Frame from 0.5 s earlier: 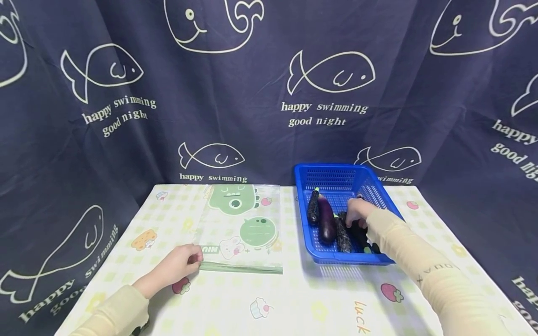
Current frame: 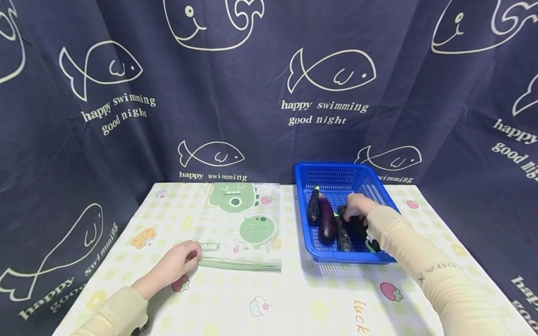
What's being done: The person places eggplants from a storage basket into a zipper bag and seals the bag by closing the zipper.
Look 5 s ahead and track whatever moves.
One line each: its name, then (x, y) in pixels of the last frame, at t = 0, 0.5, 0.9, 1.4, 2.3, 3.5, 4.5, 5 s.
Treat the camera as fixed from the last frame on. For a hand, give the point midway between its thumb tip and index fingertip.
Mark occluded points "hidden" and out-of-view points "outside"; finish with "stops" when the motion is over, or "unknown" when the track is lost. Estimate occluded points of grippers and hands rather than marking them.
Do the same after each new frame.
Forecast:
long black eggplant with green stem: (357, 228) (356, 220) (353, 214) (347, 209) (332, 206) (309, 218) (290, 237) (284, 246)
left hand: (203, 260) (205, 259) (206, 259) (205, 256) (211, 252) (212, 248) stops
right hand: (355, 217) (352, 206) (350, 200) (343, 194) (326, 190) (300, 202) (280, 223) (274, 231)

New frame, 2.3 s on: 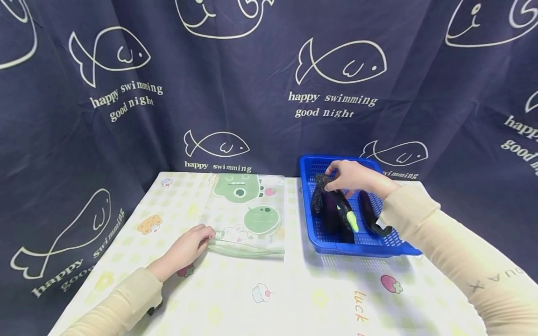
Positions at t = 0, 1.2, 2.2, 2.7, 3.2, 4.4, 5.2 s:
long black eggplant with green stem: (338, 199) (314, 210) (295, 228) (289, 237) (282, 246) (273, 256) (268, 254)
right hand: (332, 183) (305, 195) (286, 214) (279, 222) (272, 232) (262, 244) (259, 246)

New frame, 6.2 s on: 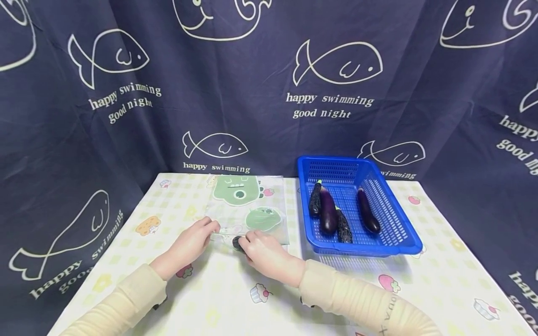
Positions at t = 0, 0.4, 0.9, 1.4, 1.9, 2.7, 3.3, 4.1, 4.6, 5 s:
right hand: (249, 249) (249, 249) (247, 252) (247, 251) (249, 253) (268, 269) (272, 270) (269, 267) (265, 264) (263, 262)

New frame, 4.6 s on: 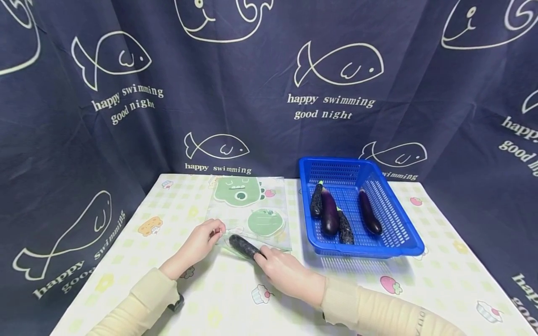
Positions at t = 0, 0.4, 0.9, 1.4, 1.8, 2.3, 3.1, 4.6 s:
long black eggplant with green stem: (251, 252) (249, 249) (247, 248) (244, 246) stops
right hand: (266, 265) (264, 263) (261, 260) (255, 256) (252, 255) (252, 252) (259, 258) (256, 256)

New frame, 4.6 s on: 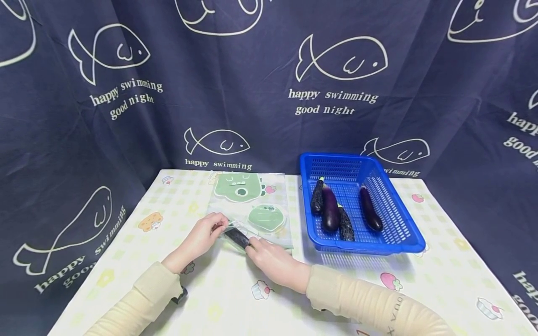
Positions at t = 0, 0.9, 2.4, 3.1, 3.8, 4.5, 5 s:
long black eggplant with green stem: (242, 241) (238, 231) (236, 224) stops
right hand: (257, 253) (254, 247) (254, 244) (261, 252) (281, 236) (305, 215) (316, 198)

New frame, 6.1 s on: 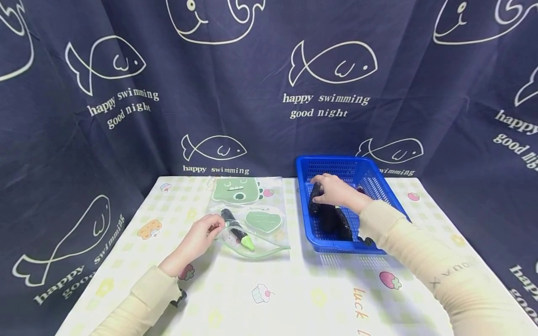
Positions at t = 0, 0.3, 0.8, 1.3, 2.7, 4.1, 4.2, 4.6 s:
plump glossy purple eggplant: (327, 217) (327, 217) (327, 217) (327, 211) (323, 209) (325, 206) (326, 206) (327, 202)
right hand: (317, 192) (318, 192) (318, 191) (324, 194) (327, 204) (328, 195) (329, 195) (332, 192)

